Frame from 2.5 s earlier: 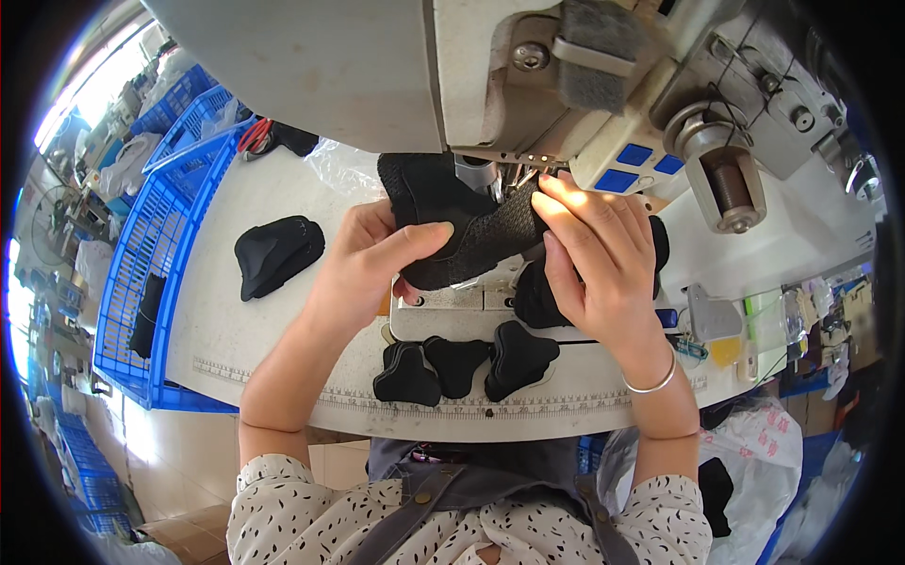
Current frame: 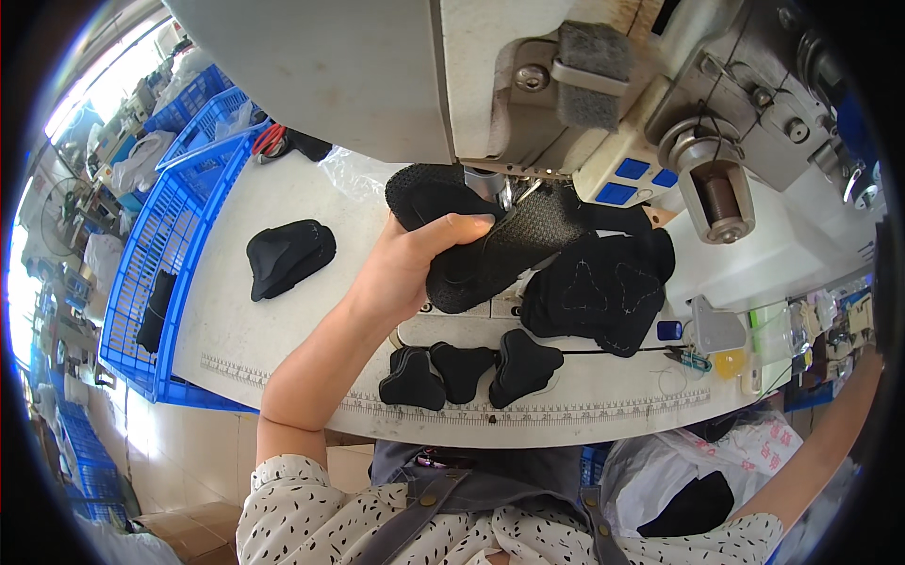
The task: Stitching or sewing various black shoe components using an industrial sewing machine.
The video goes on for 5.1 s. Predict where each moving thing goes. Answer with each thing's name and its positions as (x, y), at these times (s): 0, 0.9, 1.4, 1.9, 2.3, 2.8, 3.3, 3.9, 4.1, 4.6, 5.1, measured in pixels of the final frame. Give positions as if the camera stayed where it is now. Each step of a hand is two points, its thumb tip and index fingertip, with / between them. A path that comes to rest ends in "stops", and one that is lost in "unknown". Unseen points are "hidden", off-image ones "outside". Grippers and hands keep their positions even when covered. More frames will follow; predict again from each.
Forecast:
black mesh shoe upper with stitched overlay: (488, 240) (486, 237) (482, 244) (485, 250) (487, 249) (489, 244) (485, 239) (485, 234) (480, 232) (321, 158) hidden
left hand: (477, 224)/(485, 208) (474, 219)/(484, 206) (466, 232)/(467, 233) (469, 249)/(473, 258) (485, 252)/(485, 272) (488, 243)/(488, 273) (484, 239)/(483, 267) (480, 226)/(474, 256) (478, 224)/(475, 257) (287, 168)/(293, 193) (267, 239)/(252, 262)

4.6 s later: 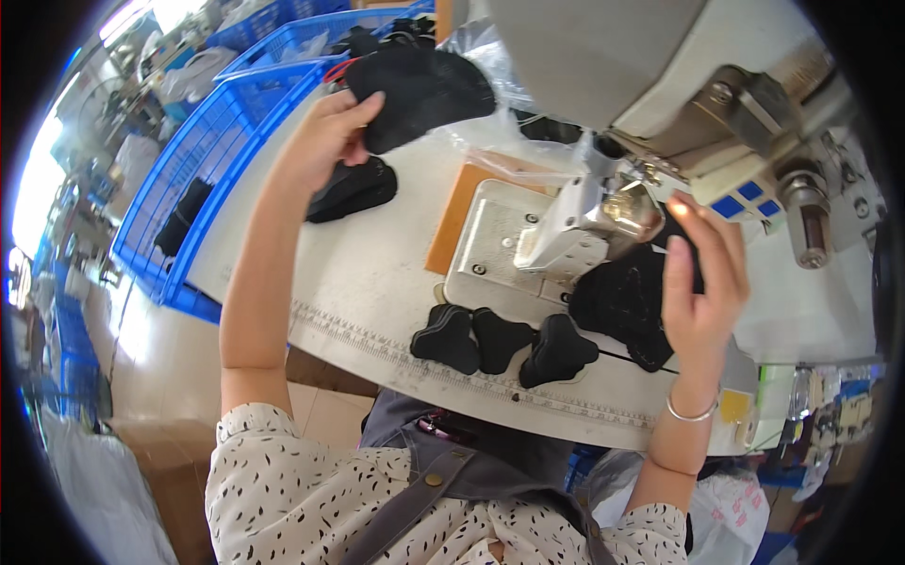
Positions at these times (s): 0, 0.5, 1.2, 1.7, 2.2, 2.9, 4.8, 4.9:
black mesh shoe panel: (643, 304) (643, 304) (643, 304) (655, 307) (655, 303) (676, 283) (590, 278) (588, 279)
smooth black overlay patch: (499, 339) (499, 339) (499, 339) (499, 339) (510, 342) (517, 327) (589, 346) (587, 347)
left hand: (380, 93)/(377, 120) (328, 163)/(305, 183) (487, 344)/(485, 302) (508, 356)/(517, 319) (513, 346)/(531, 321) (525, 327)/(522, 309) (582, 328)/(585, 328) (583, 327)/(580, 334)
right hand: (679, 238)/(680, 208) (680, 297)/(686, 277) (634, 287)/(659, 267) (634, 284)/(660, 261) (632, 286)/(662, 245) (693, 284)/(705, 277) (606, 368)/(621, 375) (604, 368)/(619, 375)

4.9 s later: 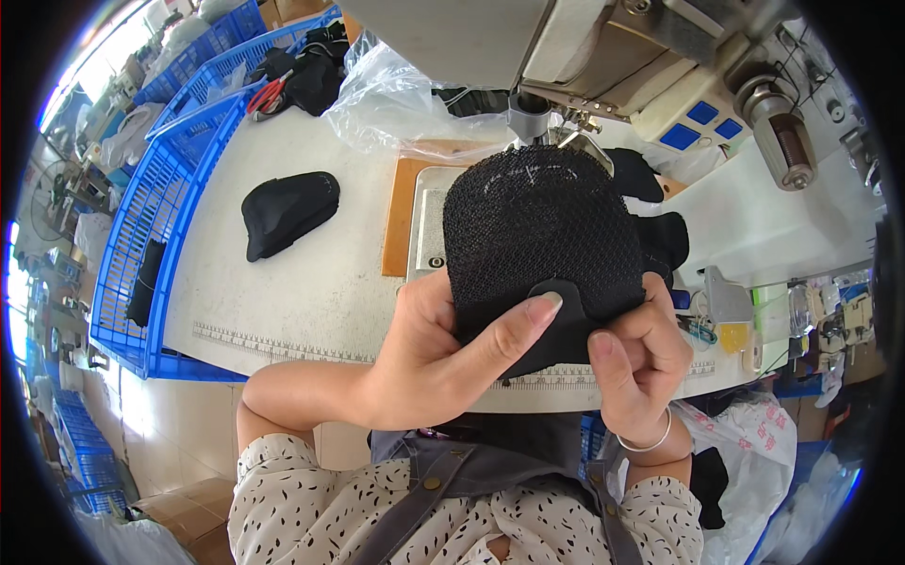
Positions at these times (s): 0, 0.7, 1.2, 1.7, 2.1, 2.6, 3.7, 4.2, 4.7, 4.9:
black mesh shoe panel: (540, 251) (525, 245) (521, 238) (523, 235) (518, 232) (503, 232) (540, 181) (539, 183) (534, 172) (530, 168)
smooth black overlay patch: (549, 332) (547, 320) (545, 313) (556, 317) (550, 310) (510, 300) (538, 180) (537, 176) stops
left hand: (544, 307)/(544, 313) (521, 265)/(537, 266) (515, 246)/(534, 246) (512, 256)/(530, 251) (502, 250)/(519, 247) (492, 243)/(505, 241) (513, 140)/(524, 131) (513, 139)/(530, 117) (513, 188)/(504, 182) (523, 192)/(509, 184)
right hand: (582, 340)/(601, 343) (590, 341)/(603, 334) (586, 330)/(602, 325) (585, 337)/(607, 331) (582, 321)/(617, 247) (570, 308)/(596, 324) (575, 210)/(588, 242) (574, 210)/(591, 247) (576, 201)/(578, 235) (577, 201)/(581, 236)

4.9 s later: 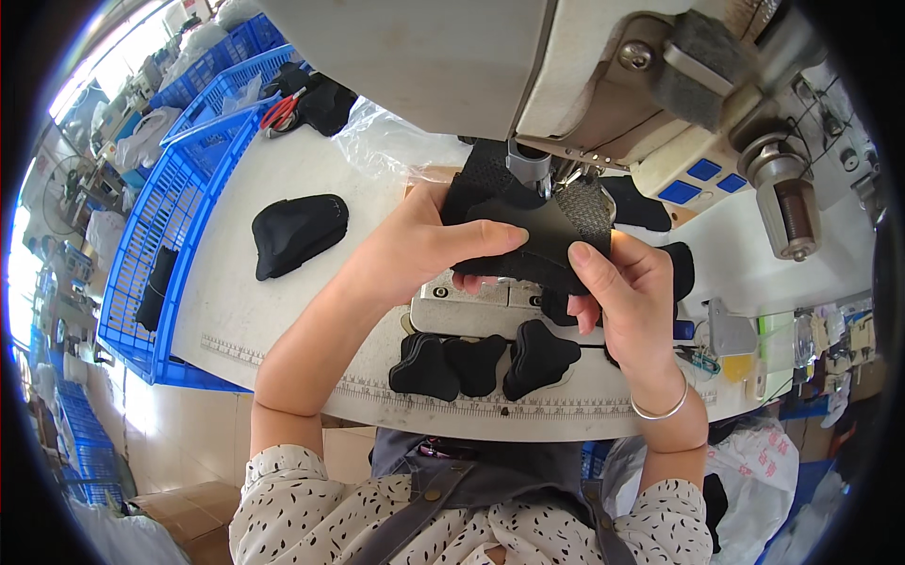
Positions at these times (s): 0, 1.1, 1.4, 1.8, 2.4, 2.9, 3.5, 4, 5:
black mesh shoe panel: (530, 209) (541, 209) (542, 210) (533, 209) (532, 197) (523, 201) (521, 198) (508, 198) (498, 193)
smooth black overlay patch: (526, 229) (530, 220) (530, 216) (526, 210) (521, 193) (521, 191) (518, 187) (487, 179) (492, 178)
left hand: (522, 235)/(509, 224) (512, 214)/(501, 218) (506, 206)/(501, 196) (499, 191)/(494, 187) (501, 164)/(482, 159) (506, 156)/(483, 155) (497, 160)/(488, 166) (488, 194)/(484, 203) (495, 194)/(498, 198)
right hand: (576, 243)/(580, 277) (583, 277)/(578, 252) (573, 271)/(570, 251) (559, 262)/(556, 245) (552, 250)/(552, 224) (555, 246)/(550, 212) (554, 248)/(549, 216) (573, 254)/(563, 218) (581, 242)/(578, 209)

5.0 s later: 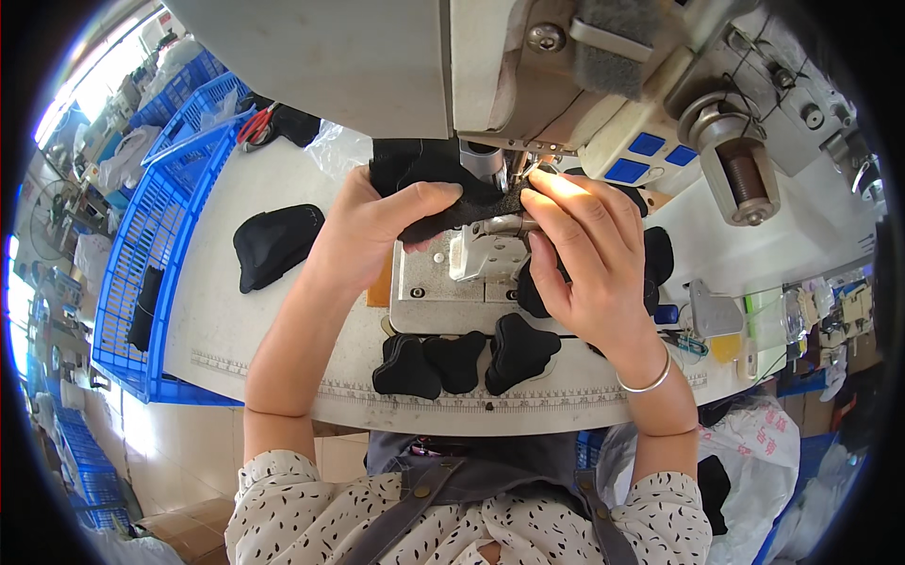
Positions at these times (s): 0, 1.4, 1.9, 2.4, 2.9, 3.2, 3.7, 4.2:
black mesh shoe panel: (460, 191) (446, 234) (436, 234) (436, 236) (437, 221) (431, 204) (435, 172) (431, 176)
smooth black overlay patch: (452, 177) (468, 231) (468, 237) (470, 237) (472, 220) (470, 201) (455, 161) (447, 159)
left hand: (455, 192)/(461, 195) (511, 244)/(511, 244) (481, 258)/(491, 271) (495, 266)/(495, 283) (493, 242)/(492, 260) (488, 221)/(485, 245) (470, 201)/(483, 210) (467, 199)/(488, 206)
right hand: (547, 232)/(539, 200) (561, 239)/(542, 208) (551, 272)/(551, 267) (550, 280)/(545, 272) (547, 265)/(544, 259) (545, 252)/(543, 242) (547, 232)/(539, 212) (558, 227)/(545, 197)

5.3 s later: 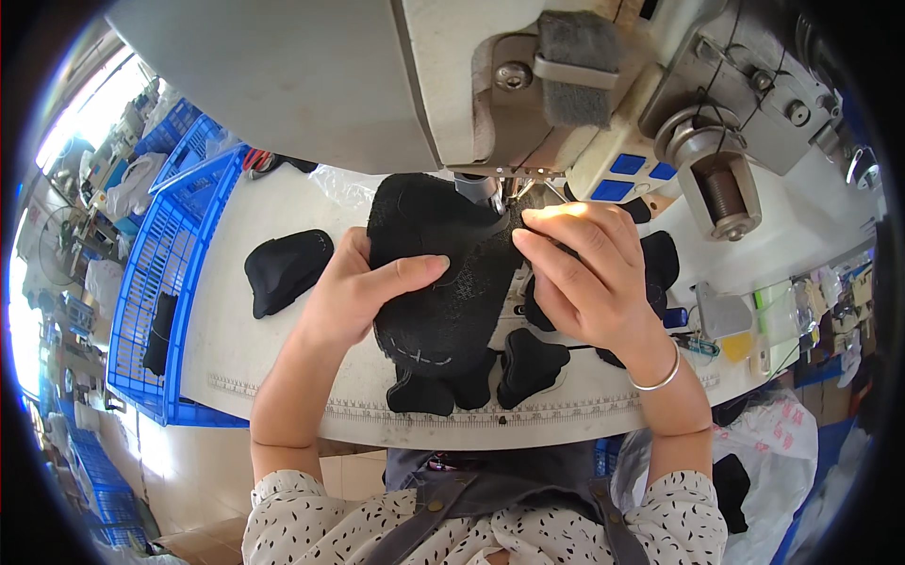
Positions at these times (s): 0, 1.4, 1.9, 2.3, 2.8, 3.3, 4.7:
black mesh shoe panel: (444, 282) (516, 276) (519, 274) (517, 275) (519, 273) (517, 263) (506, 245)
smooth black overlay patch: (436, 233) (469, 252) (474, 246) (471, 246) (471, 247) (472, 236) (447, 199)
left hand: (435, 252)/(440, 238) (509, 283)/(507, 261) (515, 272)/(513, 253) (501, 259)/(505, 249) (518, 268)/(514, 256) (514, 255)/(510, 251) (473, 213)/(478, 224)
right hand: (554, 257)/(533, 234) (609, 235)/(584, 217) (569, 266)/(553, 246) (569, 265)/(551, 253) (571, 263)/(550, 252) (569, 252)/(550, 243) (563, 232)/(549, 217)

